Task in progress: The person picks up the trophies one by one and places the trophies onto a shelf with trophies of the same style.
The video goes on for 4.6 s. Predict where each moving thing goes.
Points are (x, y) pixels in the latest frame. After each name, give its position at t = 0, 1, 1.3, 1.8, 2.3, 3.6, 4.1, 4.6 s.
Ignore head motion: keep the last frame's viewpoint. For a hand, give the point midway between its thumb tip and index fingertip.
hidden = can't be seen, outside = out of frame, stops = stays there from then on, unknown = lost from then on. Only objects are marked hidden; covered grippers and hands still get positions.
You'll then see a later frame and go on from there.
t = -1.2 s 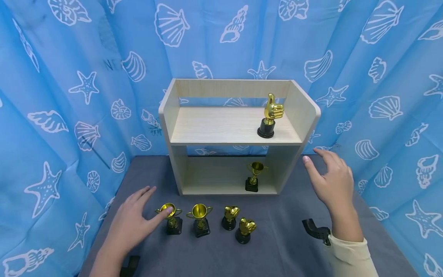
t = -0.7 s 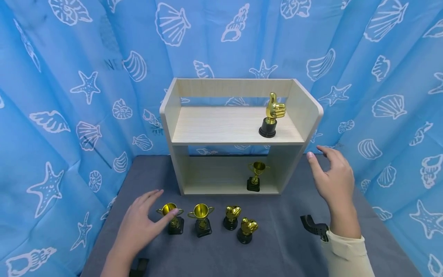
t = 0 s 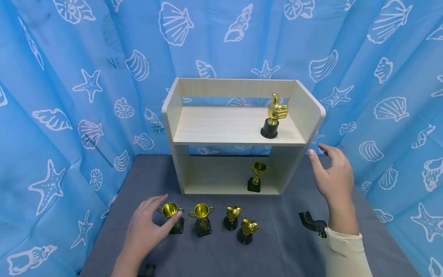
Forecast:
right hand: (320, 147) (315, 140) (313, 139) (311, 137) (307, 138) stops

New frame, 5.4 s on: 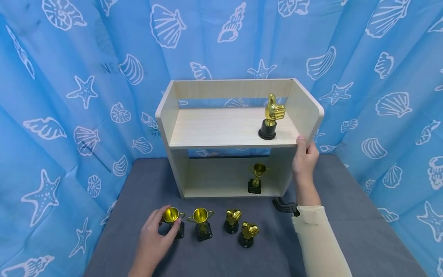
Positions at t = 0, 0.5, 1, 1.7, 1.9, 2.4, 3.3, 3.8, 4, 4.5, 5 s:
gold two-handled cup trophy with black base: (174, 222) (176, 221) (177, 222) (177, 221) (178, 221) (179, 220) (181, 218) (181, 217) stops
left hand: (180, 213) (183, 212) (184, 212) (186, 211) (187, 211) (187, 210) (188, 208) (188, 207) stops

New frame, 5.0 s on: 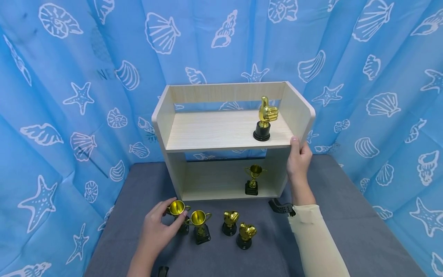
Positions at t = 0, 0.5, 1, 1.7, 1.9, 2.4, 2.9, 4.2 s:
gold two-handled cup trophy with black base: (179, 216) (180, 215) (181, 215) (182, 213) (183, 212) (184, 211) (185, 210) (188, 209)
left hand: (187, 206) (187, 205) (188, 205) (190, 203) (191, 202) (193, 200) (194, 201) (197, 201)

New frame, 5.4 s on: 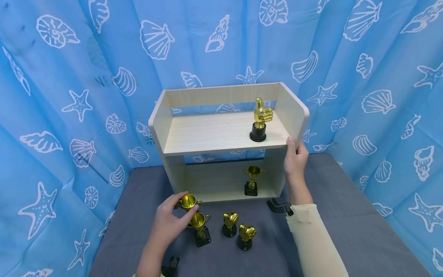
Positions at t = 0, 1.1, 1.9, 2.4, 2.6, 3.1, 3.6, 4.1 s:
gold two-handled cup trophy with black base: (190, 209) (195, 207) (201, 204) (203, 204) (204, 204) (207, 204) (209, 205) (211, 207)
left hand: (198, 200) (203, 198) (208, 195) (211, 195) (212, 194) (215, 195) (218, 195) (219, 196)

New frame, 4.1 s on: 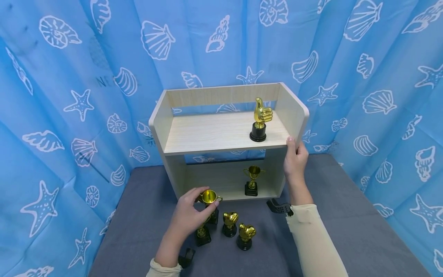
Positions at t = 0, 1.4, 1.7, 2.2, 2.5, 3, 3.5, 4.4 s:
gold two-handled cup trophy with black base: (210, 206) (215, 205) (216, 204) (217, 203) (218, 201) (219, 200) (220, 200) (222, 197)
left hand: (219, 196) (225, 195) (225, 194) (226, 193) (227, 193) (228, 191) (230, 191) (231, 186)

